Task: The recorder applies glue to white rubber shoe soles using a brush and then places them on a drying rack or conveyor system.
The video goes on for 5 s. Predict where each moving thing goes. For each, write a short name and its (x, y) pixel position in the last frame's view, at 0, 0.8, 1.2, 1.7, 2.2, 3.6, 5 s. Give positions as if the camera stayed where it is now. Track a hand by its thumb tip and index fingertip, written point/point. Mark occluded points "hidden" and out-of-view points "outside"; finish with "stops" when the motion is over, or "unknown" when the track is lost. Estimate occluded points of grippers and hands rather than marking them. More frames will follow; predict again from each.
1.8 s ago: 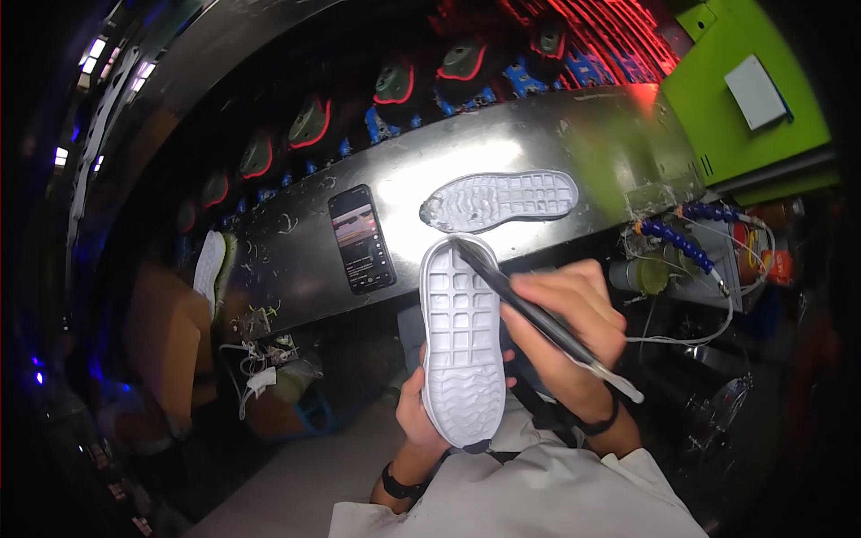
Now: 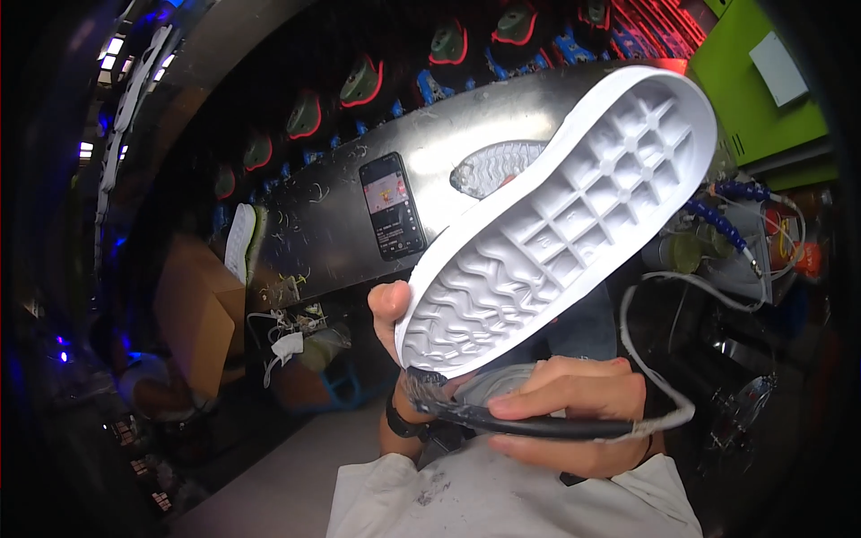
black glue brush: (531, 426) (523, 414) (635, 277) (572, 253) (558, 233) (528, 229) (511, 233)
white rubber shoe sole: (558, 229) (468, 149) outside stops
left hand: (391, 282)/(487, 234) (344, 233)/(419, 150) outside (145, 115)/(140, 127) (171, 185)/(164, 190) (275, 194)/(245, 152) (281, 159)/(257, 151)
right hand: (507, 441)/(502, 403) (483, 427)/(490, 391) (648, 292)/(643, 256) (576, 255)/(575, 240) (563, 235)/(562, 225) (528, 232)/(533, 223) (509, 237)/(514, 227)

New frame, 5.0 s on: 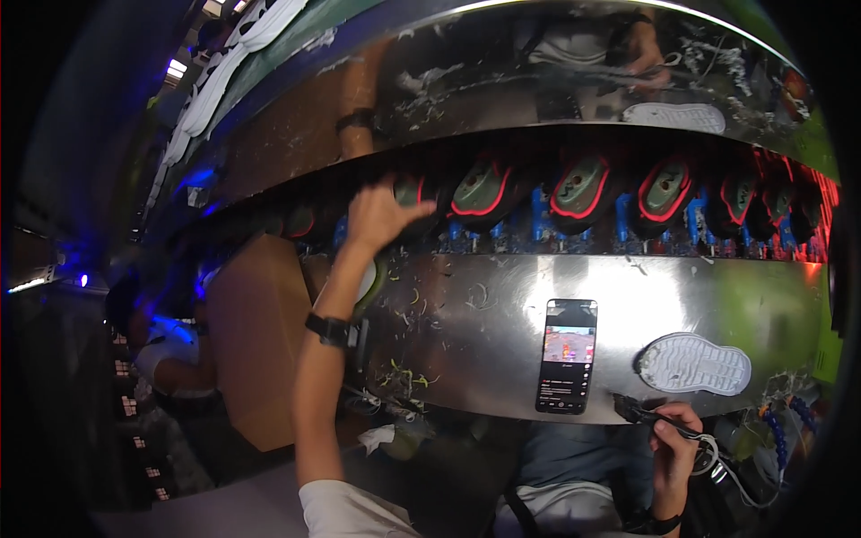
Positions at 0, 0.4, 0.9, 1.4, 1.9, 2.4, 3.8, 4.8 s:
black glue brush: (659, 420) (663, 432) (664, 450) (672, 464) (684, 476) (674, 495) outside (657, 509)
white rubber shoe sole: outside outside outside outside outside outside (638, 509) (599, 519)
left hand: (429, 206)/(396, 178) (440, 207)/(407, 181) (440, 197)/(407, 169) (432, 201)/(402, 171) (315, 35)/(296, 31) (265, 17)/(271, 24) (576, 501)/(639, 480) (528, 523)/(596, 490)
right hand: (658, 426)/(663, 412) (661, 439)/(667, 426) (661, 458)/(668, 443) (670, 469)/(675, 456) (681, 482)/(689, 468) (669, 505)/(683, 486) outside (639, 504)/(664, 492)

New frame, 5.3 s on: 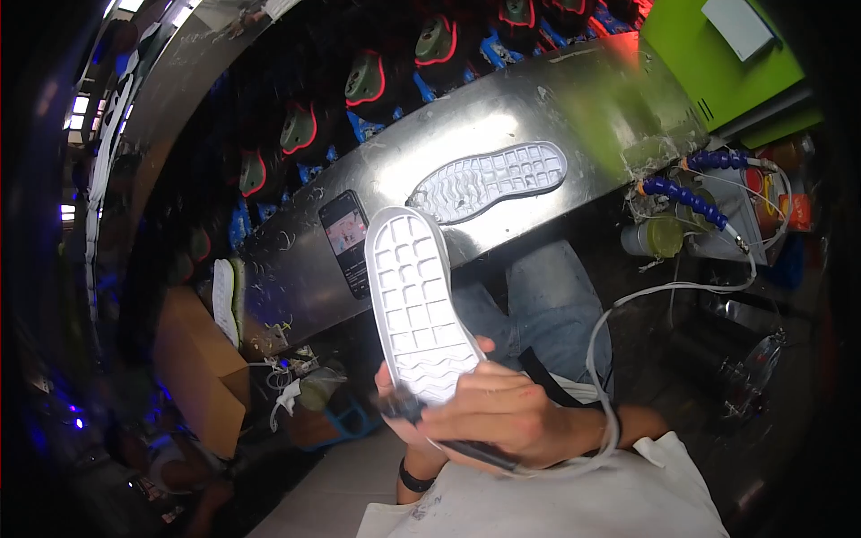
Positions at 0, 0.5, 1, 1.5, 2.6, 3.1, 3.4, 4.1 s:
black glue brush: (457, 441) (520, 381) (558, 387) (517, 483) (468, 330) (537, 290) (556, 265) (544, 268)
white rubber shoe sole: (421, 316) (460, 313) (480, 276) (518, 315) (396, 204) outside outside hidden
white rubber shoe sole: hidden hidden hidden hidden (55, 166) (110, 110) (117, 154) (460, 299)
left hand: (381, 371)/(427, 320) (380, 365)/(435, 306) (378, 327)/(474, 258) (352, 390)/(437, 335) (301, 309)/(364, 225) (131, 142)/(109, 143) (102, 163)/(94, 180) (471, 367)/(484, 324)
right hand: (440, 438)/(428, 422) (512, 387)/(507, 365) (529, 418)/(525, 377) (495, 485)/(477, 472) (421, 321)/(416, 299) (547, 309)/(540, 272) (555, 286)/(556, 250) (539, 282)/(547, 251)

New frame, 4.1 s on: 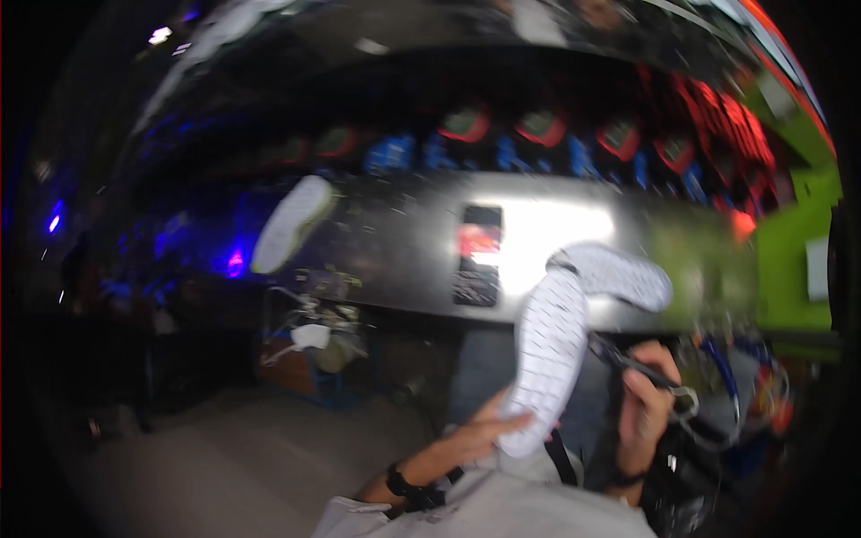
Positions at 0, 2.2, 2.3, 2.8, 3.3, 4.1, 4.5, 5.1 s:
black glue brush: (635, 369) (603, 416) (562, 452) (620, 460) (578, 506) (605, 413) (607, 494) (646, 395)
white rubber shoe sole: (548, 356) (510, 381) (523, 372) (586, 356) (621, 384) (548, 319) (557, 230) outside
left hand: (531, 416)/(545, 384) (457, 406)/(504, 388) (467, 398)/(536, 371) (524, 361)/(591, 345) (490, 390)/(580, 376) (501, 350)/(564, 312) (558, 330)/(627, 236) outside
right hand: (628, 377)/(641, 358) (582, 418)/(601, 405) (547, 444)/(567, 435) (595, 474)/(610, 456) (559, 504)/(570, 483) (599, 404)/(612, 389) (592, 500)/(611, 483) (647, 406)/(654, 387)

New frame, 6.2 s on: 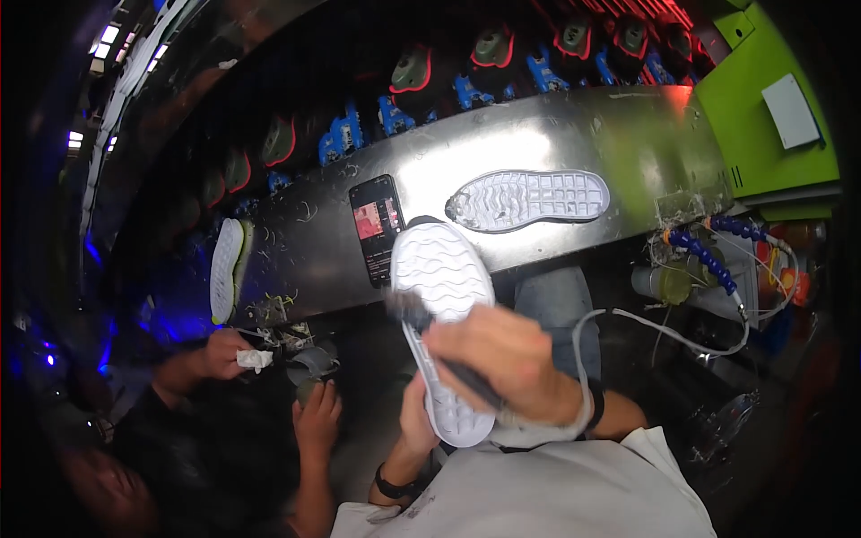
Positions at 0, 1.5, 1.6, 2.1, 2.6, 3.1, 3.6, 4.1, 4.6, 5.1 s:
black glue brush: (455, 363) (521, 315) (510, 373) (546, 448) (604, 427) (521, 460) (548, 372) (623, 366) (596, 324) (568, 321)
white rubber shoe sole: (445, 330) (483, 340) (467, 339) (519, 308) (555, 321) (549, 282) (460, 264) hidden hidden hidden
white rubber shoe sole: hidden hidden hidden hidden hidden hidden outside outside (158, 111) (468, 326)
left hand: (415, 371)/(454, 346) (423, 368)/(463, 323) (410, 376)/(449, 334) (425, 314)/(517, 276) (403, 334)/(511, 295) (383, 329)/(487, 278) (372, 315)/(434, 250) unknown
right hand: (457, 346)/(455, 325) (516, 318)/(525, 296) (490, 372)/(496, 350) (526, 448)/(531, 436) (582, 433)/(581, 418) (502, 469)/(495, 444) (506, 383)/(502, 357) (602, 402)/(624, 360) (599, 342)/(604, 310) (546, 328)/(558, 304)

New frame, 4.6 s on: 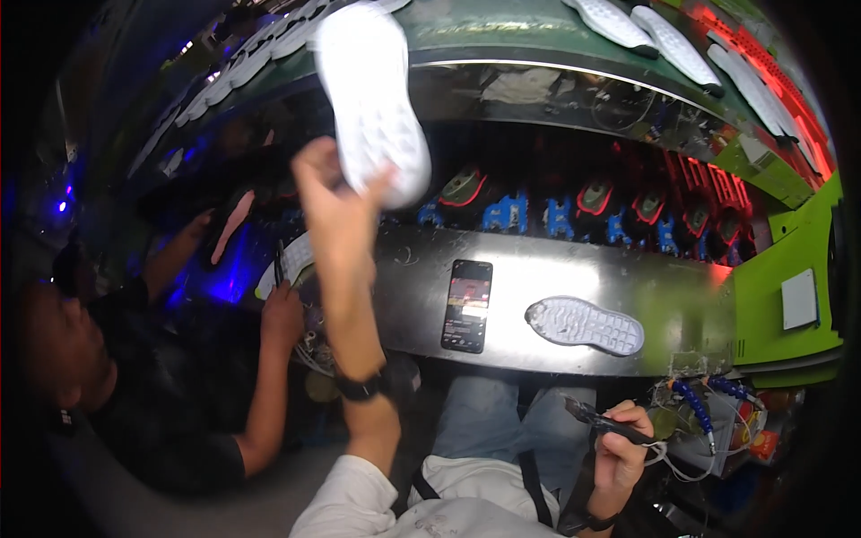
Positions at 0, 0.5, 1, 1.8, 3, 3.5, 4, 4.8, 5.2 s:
black glue brush: (609, 425) (593, 416) (554, 434) (566, 471) (562, 430) (538, 470) (560, 514) (568, 483) (630, 397)
white rubber shoe sole: (373, 105) (497, 406) (501, 405) (546, 416) (483, 409) (489, 406) (561, 394) (596, 398) (547, 378)
left hand: (395, 164)/(339, 143) (466, 422)/(502, 425) (463, 426)/(511, 427) (530, 396)/(554, 403) (436, 420)/(489, 403) (451, 425)/(500, 405) (487, 373)/(573, 372) (435, 378)/(538, 381) (484, 375)/(543, 357)
right hand: (608, 438)/(618, 417) (574, 419)/(590, 403) (533, 435)/(542, 416) (540, 485)/(543, 466) (540, 429)/(553, 409) (519, 478)/(531, 456) (543, 507)/(556, 494) (543, 498)/(559, 468) (622, 399)/(631, 385)

